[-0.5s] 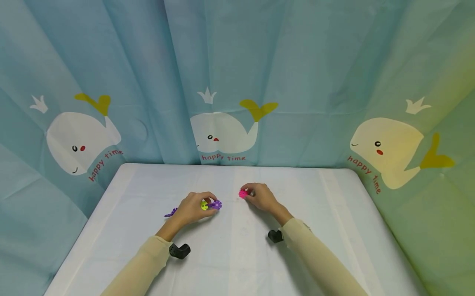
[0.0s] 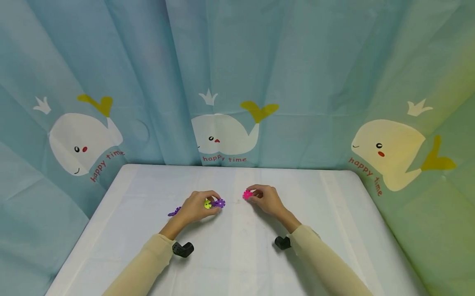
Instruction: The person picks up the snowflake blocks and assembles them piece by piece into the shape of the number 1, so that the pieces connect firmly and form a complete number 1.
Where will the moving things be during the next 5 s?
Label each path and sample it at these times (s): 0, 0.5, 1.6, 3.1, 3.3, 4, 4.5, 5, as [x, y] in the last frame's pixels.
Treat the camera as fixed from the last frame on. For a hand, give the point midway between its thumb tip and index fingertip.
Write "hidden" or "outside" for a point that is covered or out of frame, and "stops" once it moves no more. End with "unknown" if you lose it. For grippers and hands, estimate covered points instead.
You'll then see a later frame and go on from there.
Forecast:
pink snowflake block: [247, 195] [254, 196] [242, 204] [244, 206] [246, 207] [248, 199] [252, 192] [253, 191]
purple and green snowflake block chain: [197, 206] [200, 206] [210, 206] [214, 208] [216, 208] [220, 205] [225, 210] [231, 213]
left hand: [229, 205] [232, 204] [242, 205] [246, 209] [248, 209] [251, 203] [255, 197] [254, 200]
right hand: [257, 195] [264, 196] [252, 204] [253, 206] [255, 206] [257, 199] [261, 193] [262, 191]

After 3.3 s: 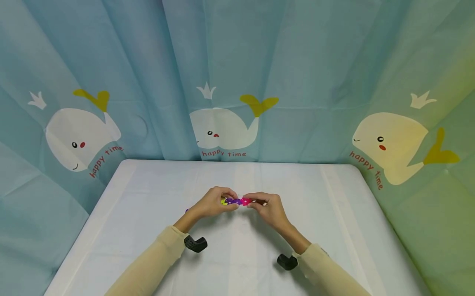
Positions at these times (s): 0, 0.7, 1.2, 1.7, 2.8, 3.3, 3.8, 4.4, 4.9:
pink snowflake block: [246, 202] [247, 194] [251, 188] [253, 186] [251, 189] [250, 184] [251, 181] stops
purple and green snowflake block chain: [215, 203] [220, 201] [225, 206] [231, 209] [236, 217] [242, 212] [247, 208] stops
left hand: [247, 204] [250, 198] [254, 193] [253, 196] [253, 204] [255, 199] stops
right hand: [254, 201] [257, 195] [260, 189] [262, 186] [260, 190] [261, 184] [262, 180] stops

